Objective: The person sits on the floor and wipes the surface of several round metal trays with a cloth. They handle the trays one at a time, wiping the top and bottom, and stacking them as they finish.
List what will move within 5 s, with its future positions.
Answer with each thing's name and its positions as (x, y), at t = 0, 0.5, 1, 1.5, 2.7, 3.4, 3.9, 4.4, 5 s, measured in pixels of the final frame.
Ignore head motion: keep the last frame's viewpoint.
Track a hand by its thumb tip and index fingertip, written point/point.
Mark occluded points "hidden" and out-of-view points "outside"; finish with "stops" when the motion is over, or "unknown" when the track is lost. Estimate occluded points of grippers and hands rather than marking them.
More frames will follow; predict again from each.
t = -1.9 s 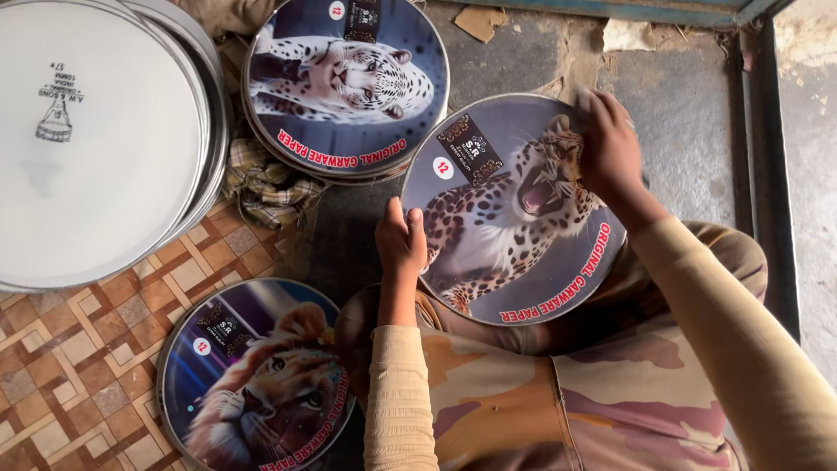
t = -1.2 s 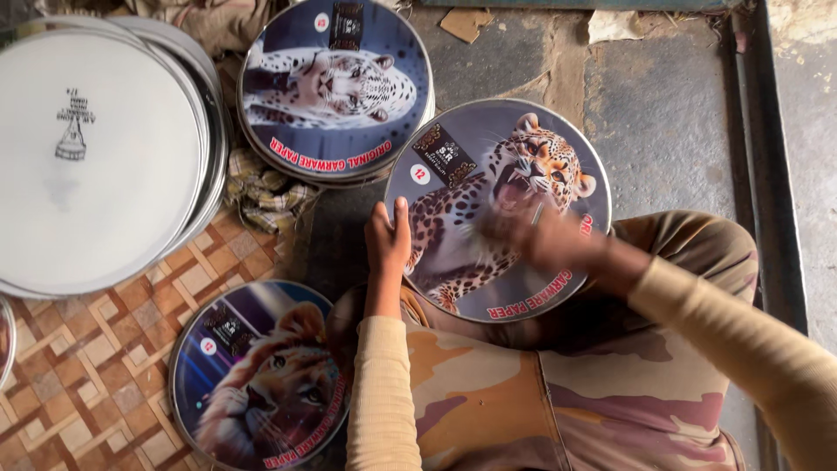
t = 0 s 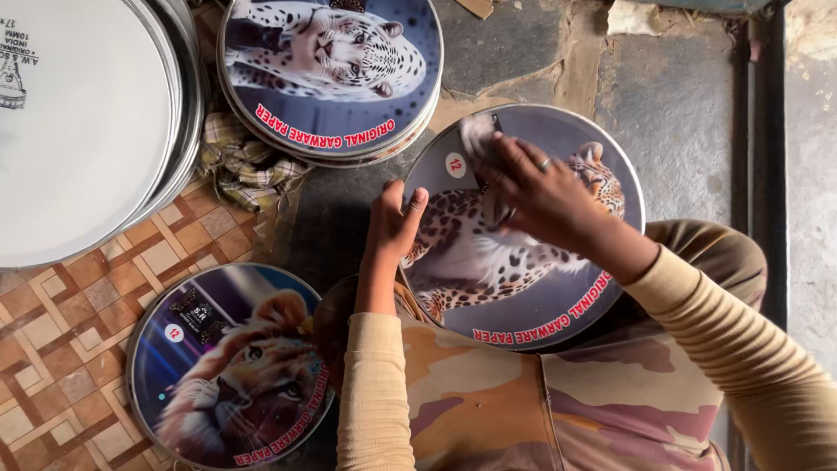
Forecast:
small grey wiping cloth: (487, 147) (468, 200) (423, 288) (430, 192) (446, 309) (473, 324) (514, 321) (588, 257) (615, 200)
left hand: (425, 191)/(409, 199) (426, 191)/(410, 209) (398, 178)/(412, 199) (404, 188)/(409, 208) (430, 184)/(405, 203) (412, 182)/(400, 205) (410, 187)/(398, 212) (408, 184)/(390, 186) (410, 185)/(393, 188)
right hand: (502, 226)/(476, 166) (484, 216)/(477, 202) (437, 309)/(419, 294) (436, 220)/(428, 202) (473, 330)/(453, 315) (508, 340)/(486, 330) (540, 351)/(524, 349) (600, 296)/(583, 287) (617, 236)/(606, 215)

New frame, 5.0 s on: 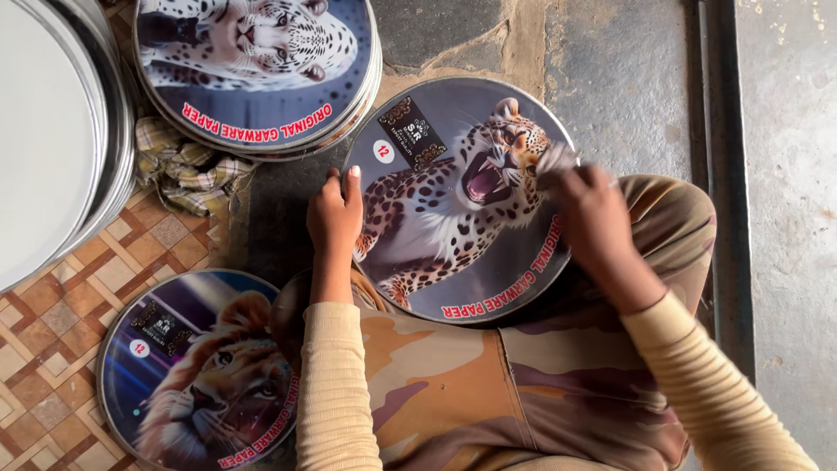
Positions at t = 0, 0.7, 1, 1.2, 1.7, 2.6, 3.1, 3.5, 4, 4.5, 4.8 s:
round tray with roaring leopard print: (463, 200) (461, 199) (469, 199) (475, 198) (475, 204) (541, 257) (621, 290) (510, 209) (486, 191) (493, 192) (499, 190)
small grey wiping cloth: (557, 165) (570, 134) (422, 300) (473, 127) (371, 187) (698, 106) (712, 104) (654, 105) (484, 55) (423, 282) (417, 212)
left hand: (354, 169)/(341, 174) (355, 171)/(341, 173) (369, 173)/(357, 199) (381, 178)/(355, 201) (371, 174)/(359, 193) (356, 186)/(379, 213) (461, 222)/(454, 220) (364, 195)/(358, 179) (369, 210)/(370, 196) (348, 193)/(359, 184) (362, 192)/(374, 192)
right hand: (562, 201)/(550, 181) (569, 175)/(560, 148) (443, 318)/(423, 307) (485, 190)/(481, 166) (397, 204)/(384, 193) (693, 109)/(703, 72) (727, 85)/(739, 49) (651, 128)/(660, 98) (479, 102)/(472, 69) (433, 315)/(409, 296) (435, 242)/(422, 218)

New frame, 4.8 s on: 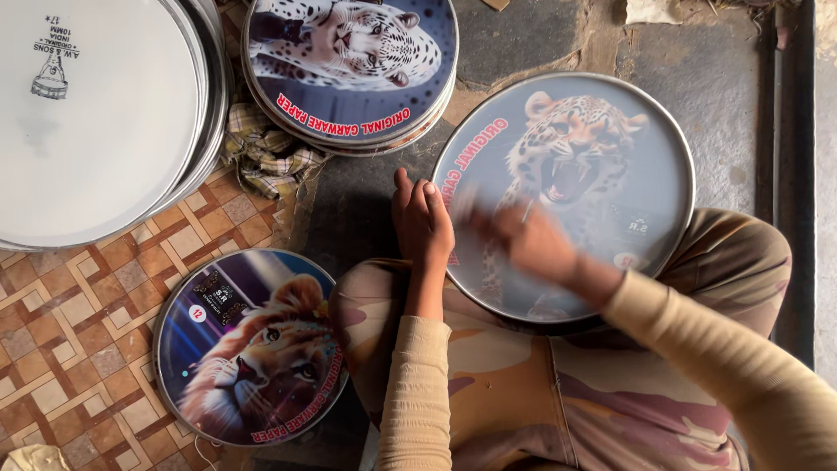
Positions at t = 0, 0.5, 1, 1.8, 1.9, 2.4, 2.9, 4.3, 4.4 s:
round tray with roaring leopard print: (562, 198) (564, 196) (562, 200) (554, 198) (552, 194) (551, 205) (551, 199) (408, 53) (384, 47)
small grey wiping cloth: (476, 212) (463, 269) (505, 260) (447, 185) (458, 151) (663, 226) (494, 302) (562, 228) (561, 225)
left hand: (429, 185)/(435, 189) (437, 184)/(436, 193) (444, 187)/(437, 199) (434, 191)/(432, 190) (439, 193)/(437, 192) (451, 187)/(433, 202) (452, 187)/(435, 201) (374, 187)/(374, 180) (404, 147)/(407, 139)
right hand: (490, 243)/(481, 218) (484, 294)/(467, 278) (538, 304)/(506, 272) (461, 210)/(443, 194) (486, 172)/(465, 150) (655, 228)/(678, 205) (514, 307)/(499, 300) (565, 241)/(564, 212) (562, 246)/(562, 219)

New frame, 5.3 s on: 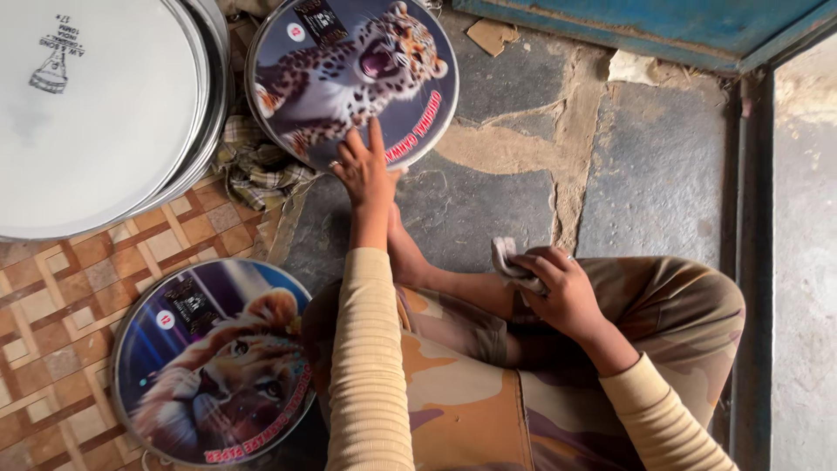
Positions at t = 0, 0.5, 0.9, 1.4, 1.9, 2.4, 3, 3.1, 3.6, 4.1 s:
round tray with tawny lion print: (217, 362) (217, 362) (217, 362) (217, 362) (217, 362) (217, 362) (217, 362) (224, 371) (223, 374) (192, 378)
small grey wiping cloth: (514, 266) (508, 264) (505, 262) (503, 263) (504, 265) (505, 257) (495, 268) (495, 267) (496, 271) (504, 275)
left hand: (401, 176)/(371, 121) (407, 162)/(382, 108) (400, 149)/(403, 109) (413, 152)/(418, 112) (429, 162)/(427, 114) (337, 212)/(310, 203) (284, 420)/outside (288, 412)/(245, 469) (282, 403)/(251, 466) (183, 439)/(176, 447)
right hand: (521, 284)/(516, 256) (515, 283)/(508, 256) (516, 282)/(507, 254) (518, 282)/(506, 254) (512, 283)/(505, 255) (514, 280)/(506, 250) (507, 286)/(497, 258) (507, 286)/(497, 260) (509, 289)/(497, 263) (513, 291)/(503, 267)

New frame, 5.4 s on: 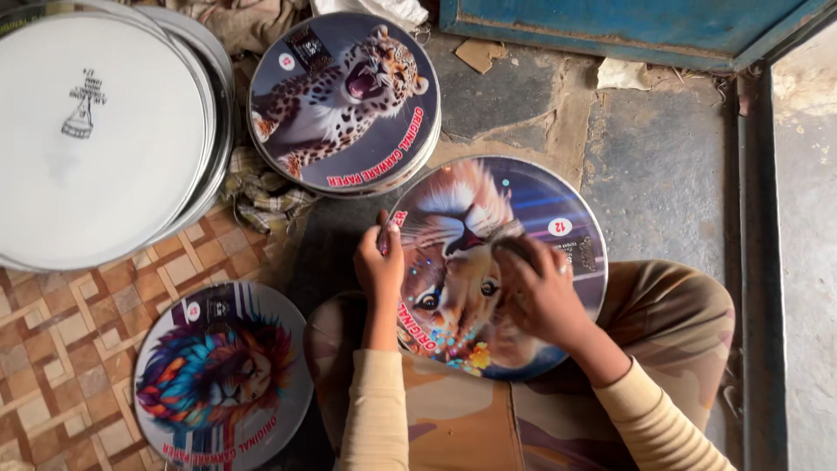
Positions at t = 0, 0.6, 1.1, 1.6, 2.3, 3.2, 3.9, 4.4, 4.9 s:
round tray with tawny lion print: (497, 268) (478, 265) (480, 262) (477, 258) (489, 259) (492, 256) (493, 260) (490, 254) (484, 244)
small grey wiping cloth: (513, 251) (469, 152) (436, 142) (574, 203) (388, 236) (548, 261) (449, 270) (489, 238) (470, 172)
left hand: (392, 226)/(386, 229) (391, 228)/(383, 213) (376, 223)/(388, 222) (388, 213)/(389, 228) (345, 209)/(381, 240) (384, 206)/(384, 225) (391, 210)/(391, 217) stops
right hand: (512, 294)/(496, 248) (461, 204)/(455, 160) (447, 177)/(431, 144) (575, 249)/(568, 206) (403, 291)/(383, 255) (566, 314)/(542, 277) (460, 299)/(445, 270) (511, 265)/(488, 234) (472, 222)/(463, 192)

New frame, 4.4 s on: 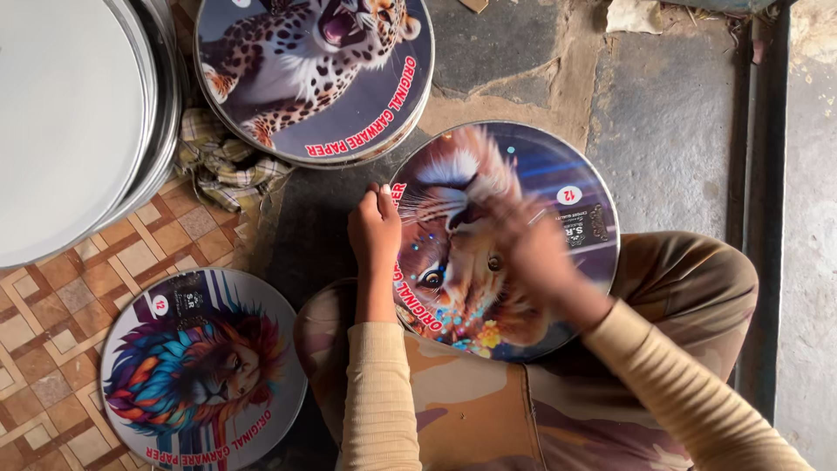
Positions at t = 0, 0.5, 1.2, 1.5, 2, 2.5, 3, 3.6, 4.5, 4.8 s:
round tray with tawny lion print: (501, 241) (501, 232) (507, 231) (504, 224) (536, 277) (521, 241) (530, 229) (528, 221) (529, 225) (528, 229)
small grey wiping cloth: (494, 216) (474, 143) (466, 243) (619, 146) (704, 207) (633, 234) (483, 263) (444, 252) (619, 238) (515, 329)
left hand: (384, 185)/(385, 196) (384, 182)/(385, 197) (388, 184)/(389, 198) (384, 183)/(385, 205) (299, 260)/(343, 277) (411, 204)/(410, 202) (412, 198)/(413, 198) (416, 195)/(410, 208) (420, 195)/(411, 210) (405, 195)/(410, 210)
right hand: (519, 245)/(494, 211) (476, 200)/(466, 166) (487, 274)/(470, 239) (592, 190)/(604, 159) (768, 210)/(735, 197) (658, 228)/(646, 227) (448, 295)/(424, 269) (439, 260)/(430, 247) (616, 259)/(627, 271) (496, 357)/(484, 339)

